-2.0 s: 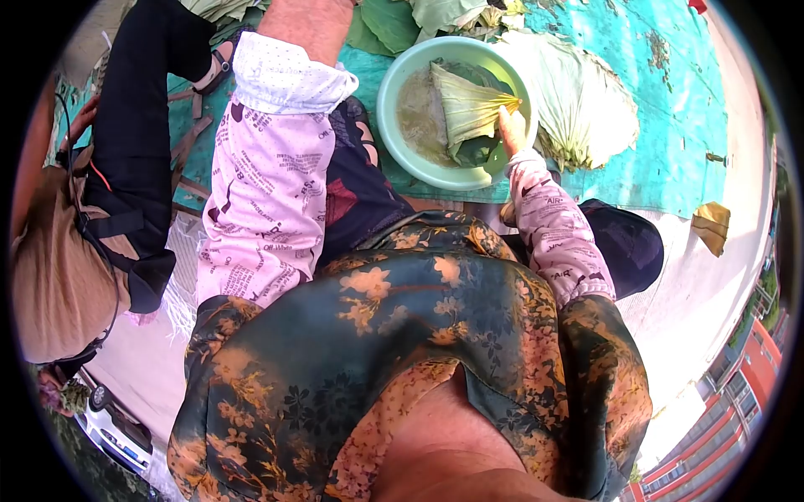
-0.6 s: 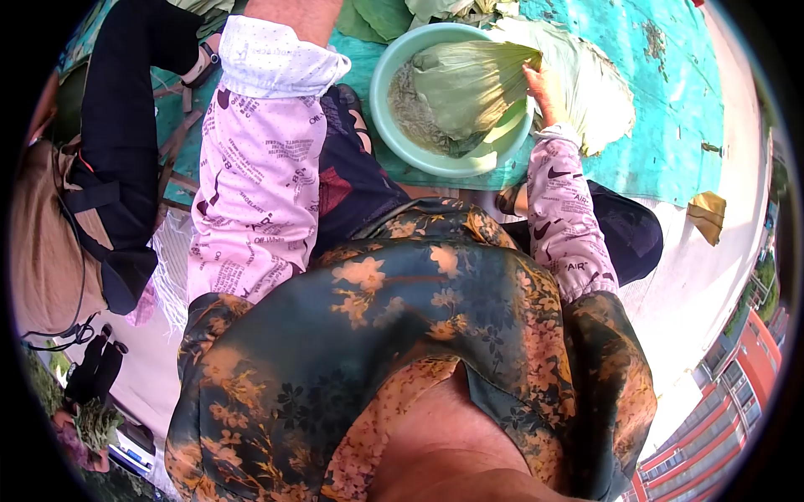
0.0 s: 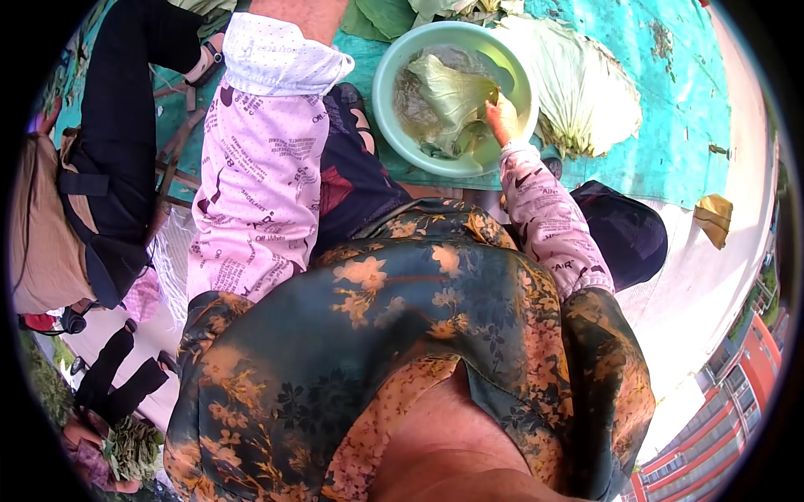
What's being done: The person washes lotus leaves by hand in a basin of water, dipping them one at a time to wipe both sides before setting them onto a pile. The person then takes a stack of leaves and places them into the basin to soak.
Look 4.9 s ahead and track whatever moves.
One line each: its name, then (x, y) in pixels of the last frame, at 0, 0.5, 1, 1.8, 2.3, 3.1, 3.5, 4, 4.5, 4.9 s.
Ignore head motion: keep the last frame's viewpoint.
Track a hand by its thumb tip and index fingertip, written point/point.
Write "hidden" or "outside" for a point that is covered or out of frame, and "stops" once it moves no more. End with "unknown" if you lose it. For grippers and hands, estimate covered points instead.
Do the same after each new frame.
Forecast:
wet green folded lotus leaf: hidden (456, 80) (507, 40) (469, 45) (464, 57) (426, 11) (426, 13) (392, 24) (405, 72) (399, 44)

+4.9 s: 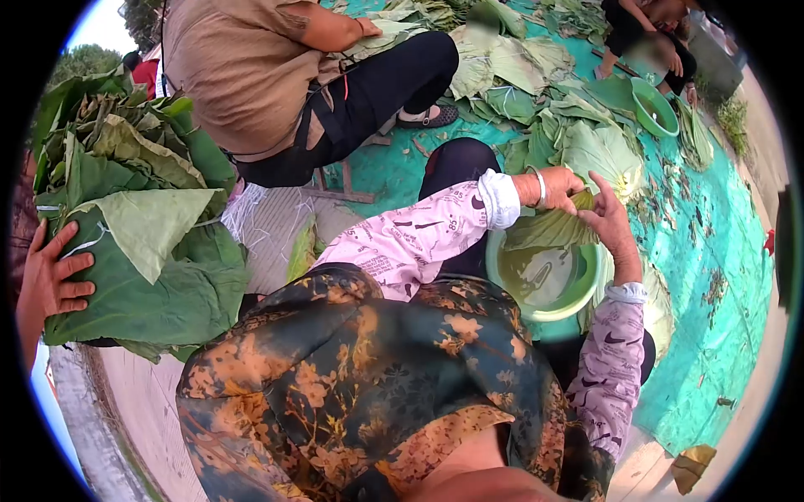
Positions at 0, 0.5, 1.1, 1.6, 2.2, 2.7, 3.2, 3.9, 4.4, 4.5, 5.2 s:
wet green folded lotus leaf: (550, 227) (563, 249) (557, 245) (567, 237) (582, 241) (587, 239) (587, 231) (596, 218) (599, 225) (608, 232) (624, 229)
pale green folded lotus leaf: (575, 198) (575, 200) (572, 195) (572, 192) (582, 198) (584, 197) (588, 192) (593, 168) (574, 152) (573, 146) (533, 202)
left hand: (573, 214)/(576, 202) (493, 41)/(483, 24) (503, 60)/(501, 51) (552, 125)/(555, 111) (548, 124)/(551, 117) (506, 128)/(508, 124) (559, 150)/(568, 133) (593, 170)/(592, 160) (580, 129)/(590, 125) (574, 118)/(586, 112) (600, 204)/(617, 191)
right hand: (583, 217)/(587, 194) (595, 228)/(599, 212) (595, 223)/(595, 206) (596, 223)/(597, 207) (605, 222)/(611, 207) (607, 222)/(611, 205) (609, 219)/(610, 205) (628, 211)/(636, 197) (643, 222)/(648, 211) (645, 225)/(650, 214) (656, 228)/(653, 220)

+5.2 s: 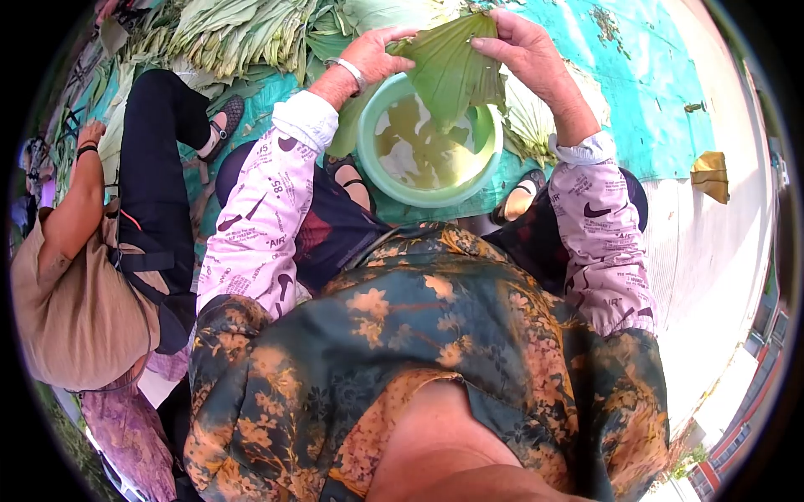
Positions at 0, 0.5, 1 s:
wet green folded lotus leaf: (452, 65) (444, 76) (508, 18)
pale green folded lotus leaf: (348, 125) (308, 72) (364, 73)
left hand: (411, 62)/(417, 35) (407, 57)/(406, 39) (369, 10)/outside
right hand: (480, 39)/(472, 32) (490, 71)/(489, 62) (580, 35)/(575, 36)

